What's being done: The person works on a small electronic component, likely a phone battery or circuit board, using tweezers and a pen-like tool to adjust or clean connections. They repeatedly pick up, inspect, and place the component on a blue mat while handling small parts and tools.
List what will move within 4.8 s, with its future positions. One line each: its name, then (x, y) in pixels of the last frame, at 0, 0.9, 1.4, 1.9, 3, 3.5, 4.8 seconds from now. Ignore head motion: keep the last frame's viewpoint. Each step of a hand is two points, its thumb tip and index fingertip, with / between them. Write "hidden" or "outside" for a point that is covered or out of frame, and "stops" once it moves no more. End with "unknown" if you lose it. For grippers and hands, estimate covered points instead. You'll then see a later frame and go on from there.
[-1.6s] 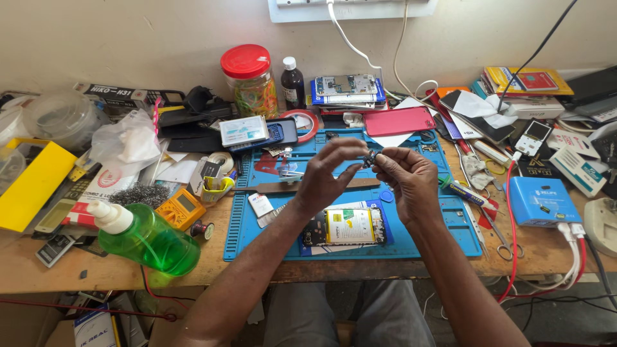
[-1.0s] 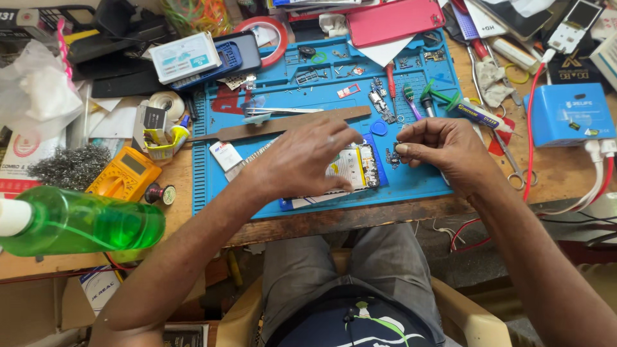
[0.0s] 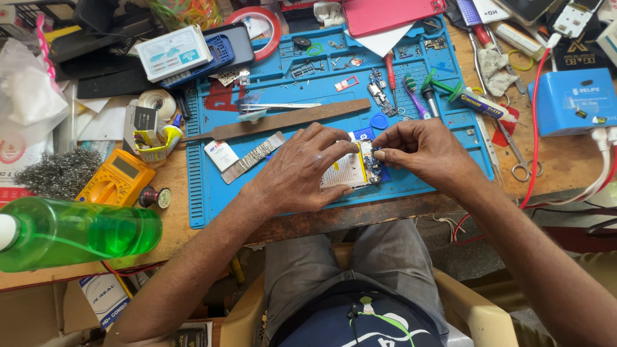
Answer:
opened smartphone with exposed battery: (340, 169) (338, 169) (346, 167) (346, 168) (356, 154) (352, 160) (329, 194)
small phone circuit board: (370, 161) (369, 161) (376, 160) (376, 154) (374, 113) (366, 136) (343, 148)
left hand: (347, 194)/(358, 150) (346, 193)/(352, 149) (354, 193)/(360, 147) (356, 193)/(354, 138) (361, 132)/(358, 109) (357, 149)/(354, 134) (340, 141)/(335, 135)
right hand: (379, 155)/(375, 147) (379, 155)/(377, 148) (385, 158)/(380, 151) (392, 155)/(384, 147) (397, 134)/(392, 111) (380, 150)/(374, 129) (354, 166)/(353, 141)

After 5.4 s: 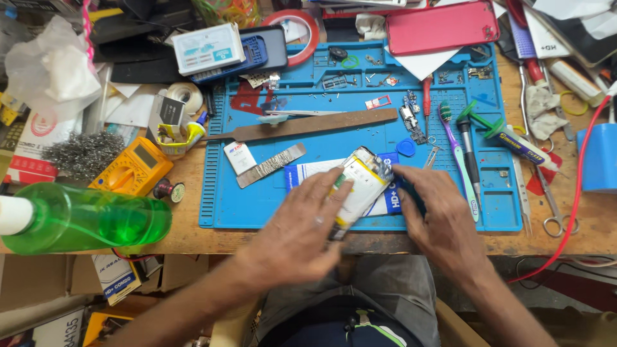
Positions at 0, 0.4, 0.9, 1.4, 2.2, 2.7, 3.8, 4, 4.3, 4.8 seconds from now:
opened smartphone with exposed battery: (356, 192) (342, 187) (344, 185) (344, 185) (344, 185) (344, 185) (344, 185) (340, 184) (341, 183) (347, 183)
left hand: (338, 244)/(346, 177) (343, 230)/(348, 161) (353, 223)/(354, 154) (358, 222)/(373, 167) (362, 222)/(377, 174) (361, 226)/(372, 170) (357, 214)/(353, 147) (341, 219)/(333, 163) (339, 222)/(330, 164) (355, 211)/(350, 156)
right hand: (401, 194)/(397, 165) (397, 205)/(398, 181) (399, 201)/(400, 180) (397, 201)/(398, 178) (396, 207)/(390, 179) (396, 206)/(396, 180) (392, 209)/(386, 182) stops

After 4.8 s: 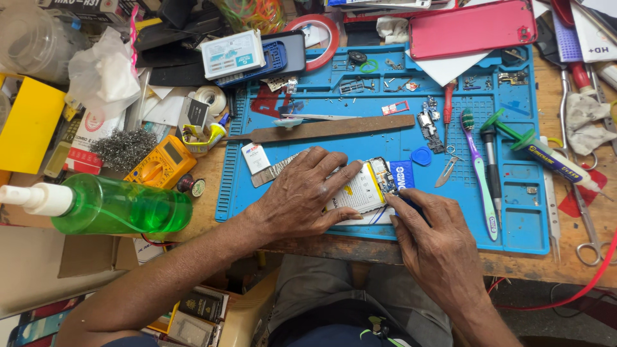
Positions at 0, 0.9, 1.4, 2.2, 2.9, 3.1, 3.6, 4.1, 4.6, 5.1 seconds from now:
long steel tweezers: (550, 200) (550, 200) (572, 194) (603, 186) (554, 193) (569, 197) (610, 209) (475, 144) (461, 143) (459, 140)
left hand: (359, 220)/(357, 165) (365, 213)/(366, 165) (356, 217)/(374, 164) (357, 216)/(372, 165) (355, 215)/(369, 163) (355, 214)/(367, 162) (361, 213)/(374, 164) (360, 211)/(382, 173) stops
right hand: (394, 224)/(392, 196) (397, 220)/(396, 190) (481, 195)/(492, 178) (598, 206)/(597, 197) (563, 204)/(572, 177) (567, 236)/(593, 199) outside (417, 153)/(435, 143) (407, 155)/(422, 143) (406, 154)/(423, 142)

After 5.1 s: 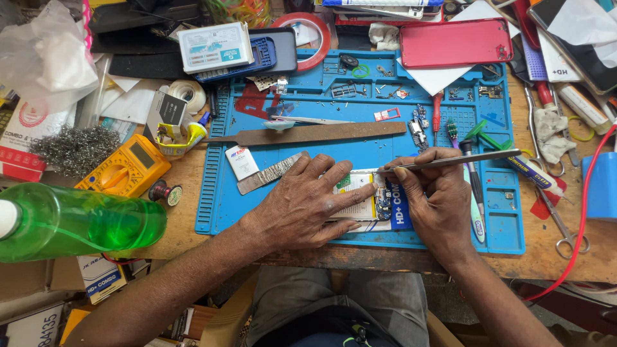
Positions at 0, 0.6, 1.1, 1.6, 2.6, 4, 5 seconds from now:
long steel tweezers: (451, 161) (439, 176) (429, 198) (427, 201) (428, 196) (414, 239) (404, 262)
left hand: (354, 227)/(374, 190) (354, 228)/(361, 172) stops
right hand: (400, 172)/(418, 161) (395, 179)/(415, 169) (391, 191)/(400, 184) (393, 195)/(404, 186) (393, 190)/(404, 183) (384, 208)/(384, 196) (381, 220)/(379, 210)

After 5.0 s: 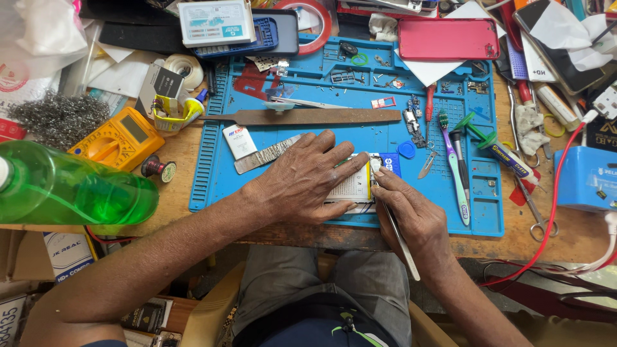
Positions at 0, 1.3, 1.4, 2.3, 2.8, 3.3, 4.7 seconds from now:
small phone circuit board: (375, 180) (375, 180) (375, 180) (375, 180) (375, 180) (375, 180) (378, 192)
long steel tweezers: (399, 237) (399, 245) (400, 247) (422, 255) (468, 232) (472, 231) (442, 164)
left hand: (349, 207)/(363, 156) (349, 207)/(362, 156) (349, 207)/(362, 156) (350, 209)/(364, 156) (353, 208)/(376, 167) (351, 209)/(370, 162) (368, 184)/(382, 185)
right hand: (377, 199)/(376, 189) (378, 204)/(376, 195) (378, 205)/(376, 196) (391, 212)/(396, 207) (428, 204)/(439, 193) (430, 202)/(441, 191) (388, 212)/(387, 189)

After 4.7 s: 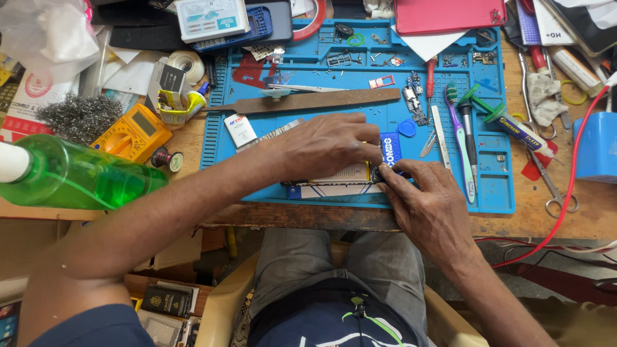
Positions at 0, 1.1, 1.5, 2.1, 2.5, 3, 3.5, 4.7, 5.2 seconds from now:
left hand: (364, 162)/(377, 163) (366, 171)/(371, 158) (376, 181)/(378, 164) (374, 172)/(377, 167) (392, 162)/(390, 155) (361, 166)/(383, 159) (343, 170)/(371, 168) (367, 194)/(376, 142) (364, 193)/(371, 144)
right hand: (384, 189)/(382, 166) (385, 191)/(385, 168) (388, 191)/(384, 168) (386, 190)/(386, 170) (386, 191)/(387, 169) (386, 191)/(386, 170) (386, 191)/(386, 170) (383, 179)/(389, 172) (381, 177)/(387, 170)

